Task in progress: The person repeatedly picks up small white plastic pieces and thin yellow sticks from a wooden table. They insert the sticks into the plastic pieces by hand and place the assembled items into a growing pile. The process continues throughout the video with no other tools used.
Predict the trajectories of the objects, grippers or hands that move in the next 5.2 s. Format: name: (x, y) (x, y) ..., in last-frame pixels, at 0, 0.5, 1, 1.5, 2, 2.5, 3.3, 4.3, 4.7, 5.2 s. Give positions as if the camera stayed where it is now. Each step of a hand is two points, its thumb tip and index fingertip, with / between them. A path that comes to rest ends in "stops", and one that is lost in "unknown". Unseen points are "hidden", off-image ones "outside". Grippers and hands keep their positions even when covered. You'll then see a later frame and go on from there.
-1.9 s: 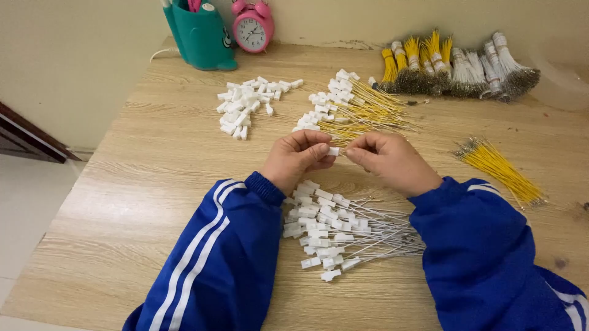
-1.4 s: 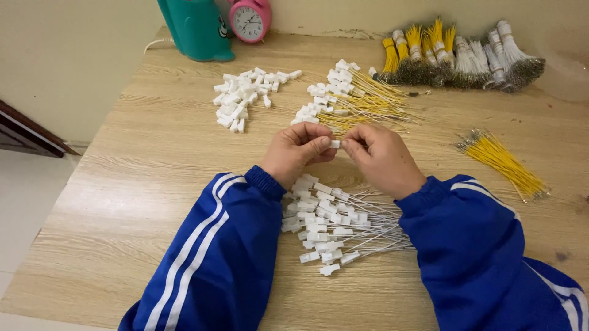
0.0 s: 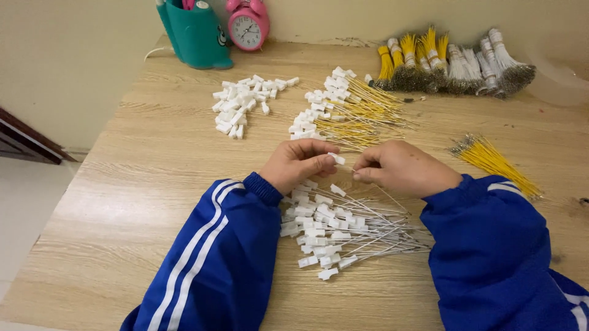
white plastic connector with white wire: (337, 159) (328, 152) (328, 153) (328, 154) (328, 153) (331, 151) (325, 152) stops
small bunch of yellow wires: hidden (486, 158) (478, 155) (503, 116) (481, 96) (348, 143) (348, 136) (352, 141) stops
left hand: (334, 161)/(337, 150) (325, 154)/(328, 145) (324, 154)/(327, 146) (324, 155)/(327, 146) (325, 154)/(328, 146) (326, 149)/(330, 142) (325, 145)/(326, 145) (319, 140)/(324, 136) stops
right hand: (356, 175)/(359, 178) (481, 156)/(486, 153) (474, 157)/(479, 157) (505, 123)/(499, 111) (478, 97)/(475, 109) (349, 142)/(347, 151) (340, 144)/(341, 146) (338, 148)/(347, 159) (342, 146)/(347, 154) (339, 145)/(344, 153)

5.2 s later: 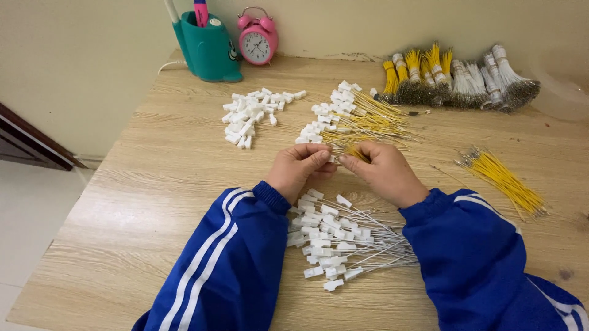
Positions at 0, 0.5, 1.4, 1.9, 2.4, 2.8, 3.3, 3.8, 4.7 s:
white plastic connector with white wire: (331, 159) (331, 158) (336, 156) (320, 145) (318, 146) hidden hidden hidden hidden
white plastic connector with white wire: (343, 200) (343, 200) (343, 200) (343, 200) (343, 200) (342, 198) (343, 170) (335, 161) (334, 165)
small bunch of yellow wires: (358, 154) (358, 151) (357, 142) (366, 150) (356, 182) (354, 189) (361, 162) (359, 151) (364, 148)
left hand: (328, 152)/(330, 149) (326, 151)/(331, 147) (330, 150)/(333, 146) (315, 145)/(317, 140) (319, 149)/(320, 134) (327, 158)/(333, 141) (334, 166)/(344, 156) (331, 157)/(334, 149) (332, 156)/(334, 155)
right hand: (345, 158)/(350, 165) (351, 157)/(353, 166) (351, 148)/(349, 154) (370, 151)/(363, 155) (344, 202)/(356, 193) (344, 204)/(361, 201) (354, 171)/(365, 181) (356, 153)/(354, 163) (357, 153)/(358, 165)

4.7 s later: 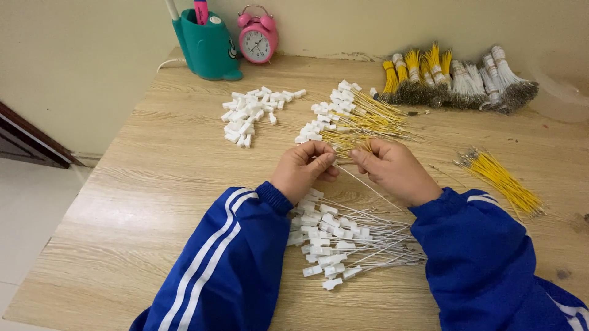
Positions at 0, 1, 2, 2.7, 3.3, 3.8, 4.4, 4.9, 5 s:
white plastic connector with white wire: (334, 164) (338, 163) (334, 157) (336, 157) (338, 157) (328, 149) (320, 144) hidden hidden
white plastic connector with white wire: (316, 193) (316, 193) (316, 193) (316, 193) (316, 193) (316, 193) (316, 193) (332, 168) (337, 165)
small bunch of yellow wires: (364, 147) (365, 152) (367, 153) (367, 156) (363, 153) (383, 127) (339, 186) (359, 169) (361, 165)
left hand: (333, 155)/(334, 154) (335, 158)/(338, 157) (328, 152)/(336, 146) (329, 152)/(334, 147) (331, 153)/(335, 148) (324, 146)/(326, 142) (316, 151)/(325, 134) (315, 141)/(329, 144) (327, 149)/(338, 152)
right hand: (357, 152)/(358, 164) (344, 157)/(355, 165) (353, 159)/(356, 160) (351, 160)/(352, 159) (350, 156)/(353, 162) (385, 125)/(377, 132) (328, 196)/(340, 193) (350, 184)/(359, 186) (352, 177)/(358, 181)

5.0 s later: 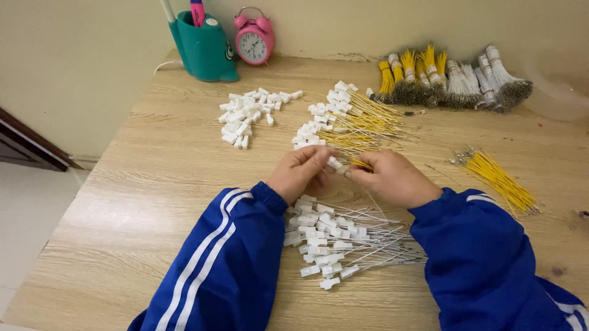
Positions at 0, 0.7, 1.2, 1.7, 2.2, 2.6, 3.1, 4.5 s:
small bunch of yellow wires: (359, 164) (350, 156) (352, 155) (354, 153) (357, 153) (358, 153) (353, 150) (365, 154)
left hand: (325, 148)/(336, 151) (332, 159)/(333, 153) (327, 152)/(330, 154) (330, 155)/(332, 156) (332, 159)/(333, 160) (333, 159)/(334, 160) (332, 159)/(332, 158) (327, 151)/(332, 148)
right hand: (350, 176)/(356, 180) (349, 156)/(350, 169) (353, 147)/(346, 160) (347, 157)/(348, 165) (346, 155)/(347, 164) (344, 159)/(346, 166) (350, 155)/(352, 167) (349, 160)/(353, 165)

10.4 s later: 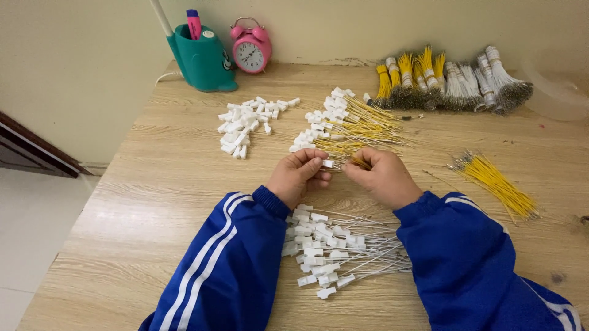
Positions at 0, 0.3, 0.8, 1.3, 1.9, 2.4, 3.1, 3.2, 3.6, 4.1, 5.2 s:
small bunch of yellow wires: (359, 161) (358, 162) (358, 162) (356, 162) (357, 162) (354, 164) (354, 159) (354, 159) (356, 163) (355, 160) (369, 141)
left hand: (320, 159)/(325, 155) (322, 160)/(327, 156) (321, 160)/(326, 156) (323, 161)/(327, 156) (325, 161)/(328, 156) (327, 163)/(330, 158) (325, 157)/(328, 152) (324, 158)/(328, 152) (327, 161)/(330, 156) (324, 160)/(328, 155) (313, 150)/(315, 145)
right hand: (347, 170)/(350, 172) (344, 170)/(349, 172) (346, 167)/(349, 173) (344, 171)/(347, 172) (348, 169)/(350, 169) (348, 167)/(346, 168) (348, 162)/(348, 163) (348, 164)/(347, 163) (349, 164)/(349, 166) (347, 164)/(349, 172) (360, 146)/(365, 145)

